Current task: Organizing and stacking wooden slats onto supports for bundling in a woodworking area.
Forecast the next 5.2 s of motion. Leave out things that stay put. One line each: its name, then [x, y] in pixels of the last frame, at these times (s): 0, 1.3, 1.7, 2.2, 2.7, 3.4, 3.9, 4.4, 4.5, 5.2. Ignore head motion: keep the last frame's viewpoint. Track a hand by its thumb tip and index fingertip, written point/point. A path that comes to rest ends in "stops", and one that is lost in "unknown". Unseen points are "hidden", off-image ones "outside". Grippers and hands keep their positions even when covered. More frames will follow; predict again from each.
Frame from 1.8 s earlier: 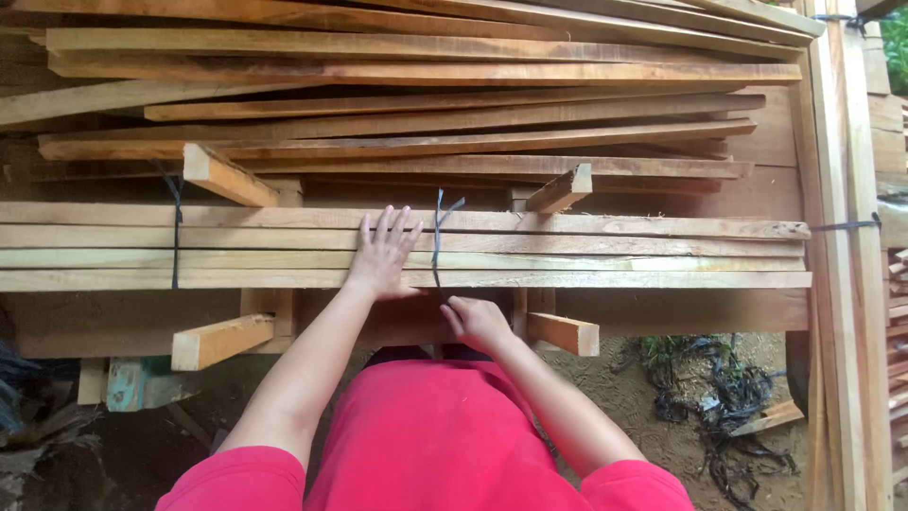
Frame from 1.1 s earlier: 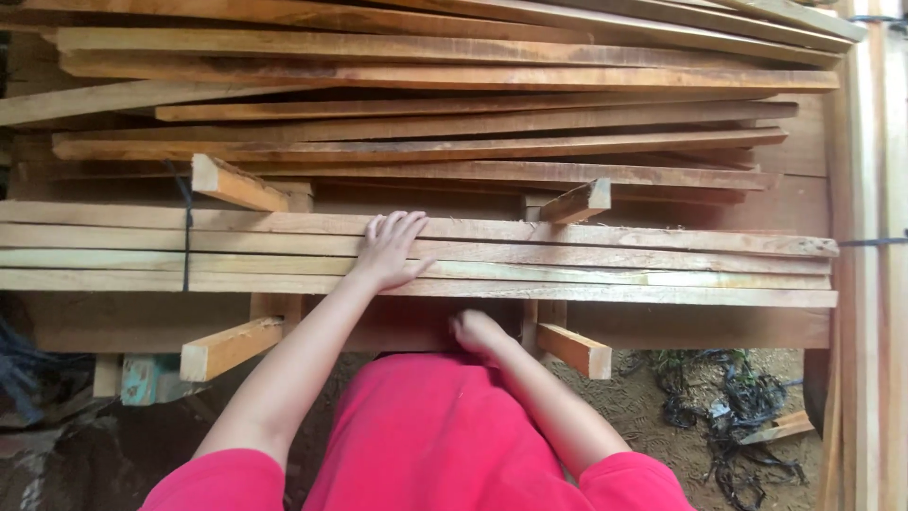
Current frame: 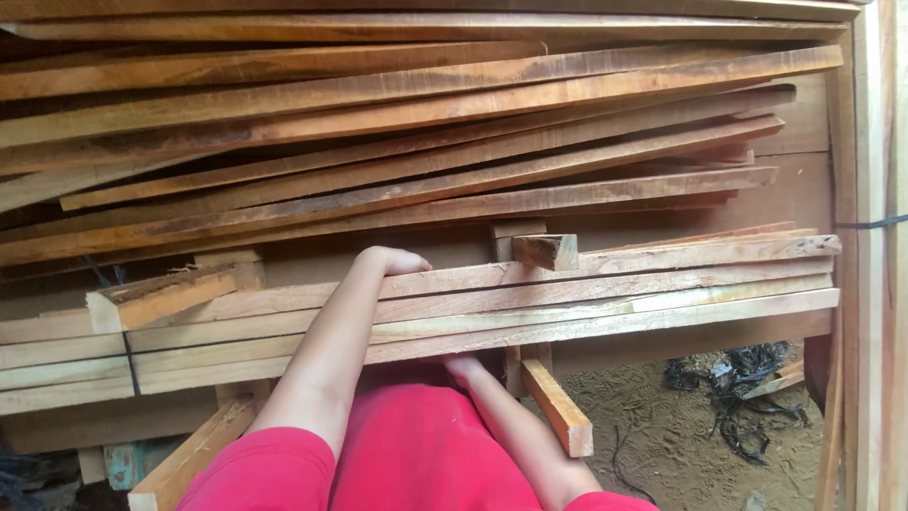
black plastic tie strap: hidden [437, 240] [426, 237] [425, 269] [442, 256] [450, 286] [449, 258] [452, 254] [452, 253] [434, 243]
left hand: [429, 272]/[414, 274] [435, 263]/[431, 252] [433, 257]/[429, 259] [431, 274]/[423, 277] [438, 267]/[434, 260] [438, 248]/[437, 253] [431, 239]/[429, 239] [433, 244]/[431, 243] [436, 249]/[434, 249] [439, 252]/[438, 251]
right hand: [439, 342]/[435, 334] [461, 352]/[457, 350] [453, 353]/[456, 368] [443, 338]/[447, 361] [447, 322]/[449, 348] [461, 268]/[442, 278] [448, 266]/[454, 249] [449, 240]/[451, 235] [450, 232]/[451, 226] [435, 266]/[444, 261]

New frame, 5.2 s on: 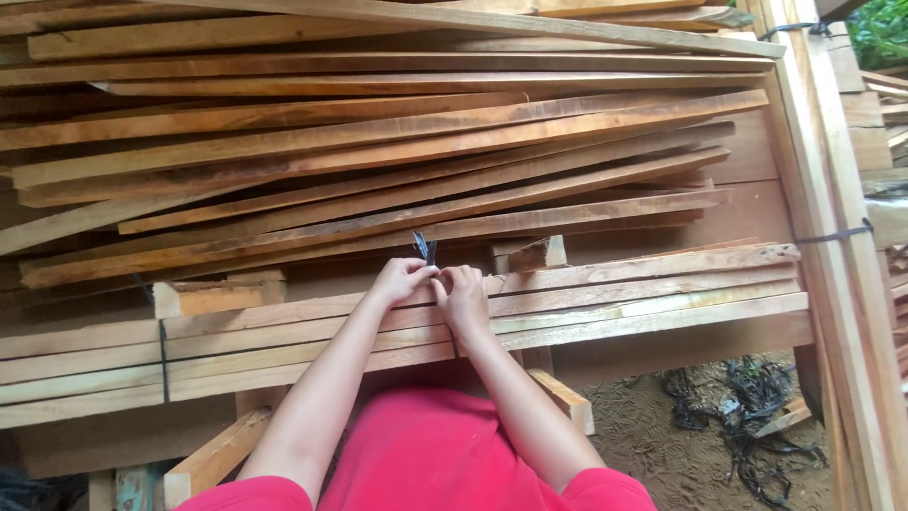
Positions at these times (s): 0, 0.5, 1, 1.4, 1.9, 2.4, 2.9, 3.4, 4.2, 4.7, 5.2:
black plastic tie strap: [431, 263] [442, 261] [439, 258] [445, 258] [435, 278] stops
left hand: [436, 271]/[435, 272] [427, 257]/[426, 261] [445, 250]/[443, 251] [442, 236]/[426, 236] [434, 254]/[434, 269] [436, 247]/[433, 274] [437, 266]/[436, 272] stops
right hand: [434, 283]/[442, 277] [448, 271]/[447, 273] [436, 271]/[434, 269] [442, 259]/[442, 267] [434, 264]/[434, 270] [440, 262]/[439, 269] [443, 263]/[442, 266] [438, 278]/[435, 262] stops

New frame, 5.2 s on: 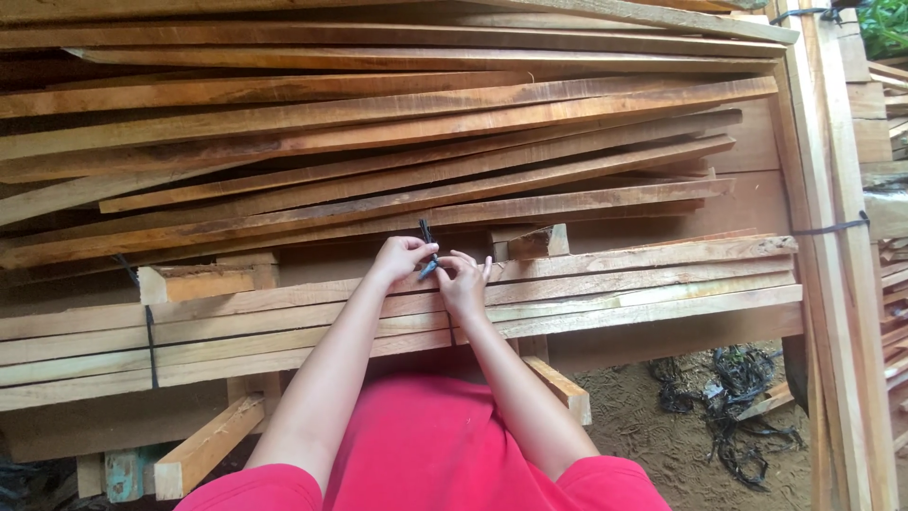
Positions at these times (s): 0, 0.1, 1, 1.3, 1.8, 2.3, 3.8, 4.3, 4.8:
left hand: [436, 248]/[432, 254] [435, 248]/[432, 254] [451, 248]/[443, 263] [445, 256]/[444, 270] [437, 257]/[438, 266] [444, 260]/[442, 263] [433, 211]/[436, 217] [433, 238]/[433, 253] [441, 271]/[440, 272]
right hand: [436, 270]/[436, 263] [436, 265]/[437, 257] [442, 285]/[445, 287] [442, 285]/[444, 289] [442, 257]/[439, 271] [438, 290]/[439, 292] [439, 293]/[443, 295] [438, 292]/[442, 292] [448, 261]/[446, 269]

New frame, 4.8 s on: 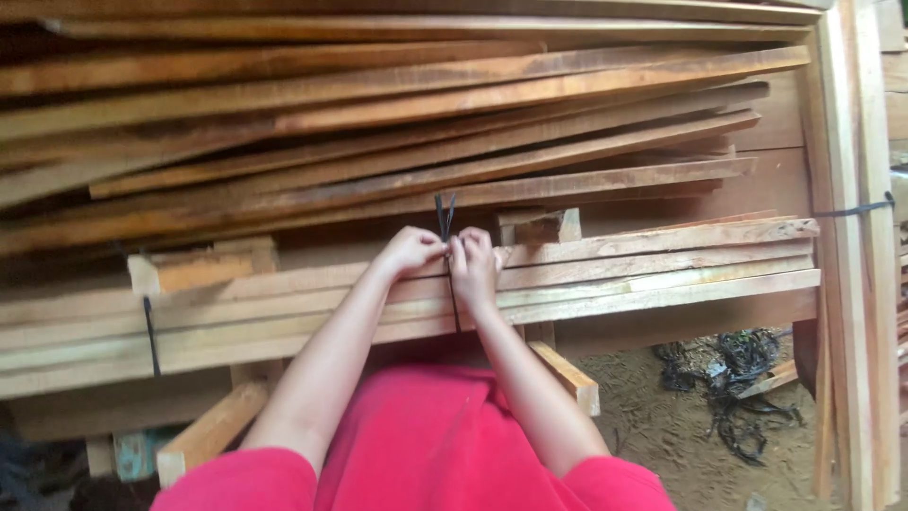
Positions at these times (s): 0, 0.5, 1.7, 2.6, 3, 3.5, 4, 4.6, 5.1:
left hand: [444, 256]/[443, 256] [446, 253]/[444, 250] [442, 241]/[439, 246] [437, 233]/[433, 241] [443, 227]/[458, 221] [432, 245]/[444, 243] [447, 253]/[453, 242] stops

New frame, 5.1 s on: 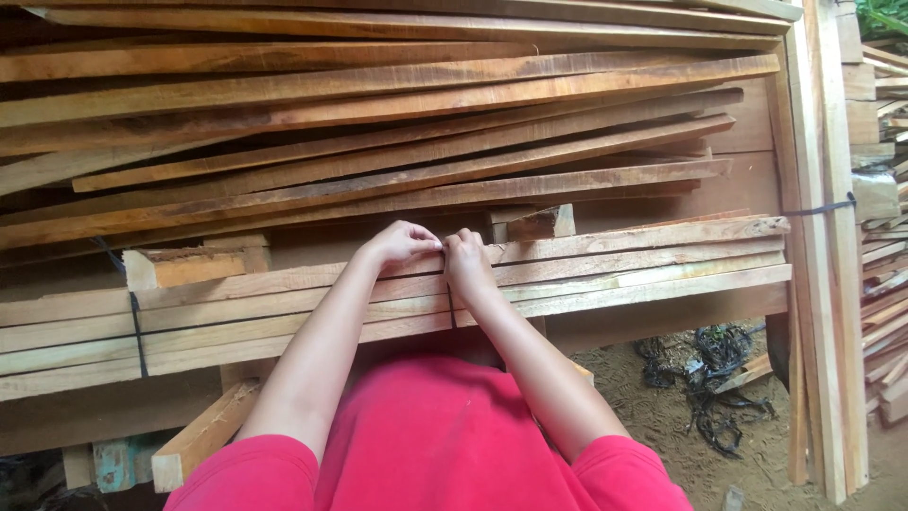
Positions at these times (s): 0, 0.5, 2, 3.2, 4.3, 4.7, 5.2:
right hand: [445, 251]/[445, 249] [441, 253]/[442, 254] [429, 256]/[441, 258] [436, 254]/[444, 255] [431, 266]/[447, 274] stops

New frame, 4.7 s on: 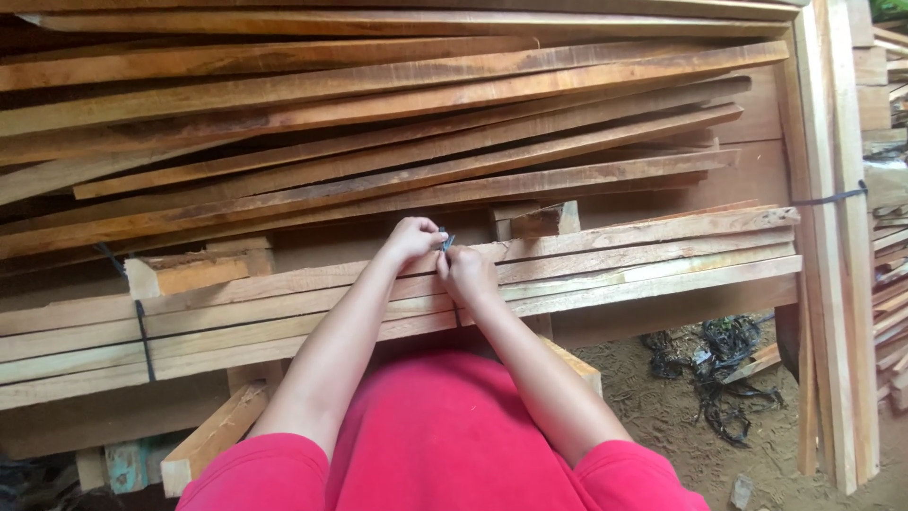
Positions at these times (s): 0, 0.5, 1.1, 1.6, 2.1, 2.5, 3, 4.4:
bundle of pale wooden slats: [392, 297] [392, 297] [392, 297] [392, 297] [392, 297] [392, 297] [388, 296] [370, 329]
black plastic tie strap: [445, 247] [443, 252] [444, 248] [444, 256] [435, 284] [435, 284] [435, 284] [435, 342]
left hand: [445, 242]/[441, 238] [443, 239]/[440, 238] [441, 236]/[440, 235] [441, 238]/[437, 238] [397, 283]/[374, 253] [400, 280]/[375, 254] [386, 277]/[374, 251] [400, 326]/[382, 292]
right hand: [441, 257]/[450, 272] [440, 264]/[454, 273] [441, 254]/[449, 266] [435, 262]/[446, 269] [427, 286]/[452, 245] [430, 281]/[453, 244] [380, 251]/[407, 261] [366, 278]/[402, 285]

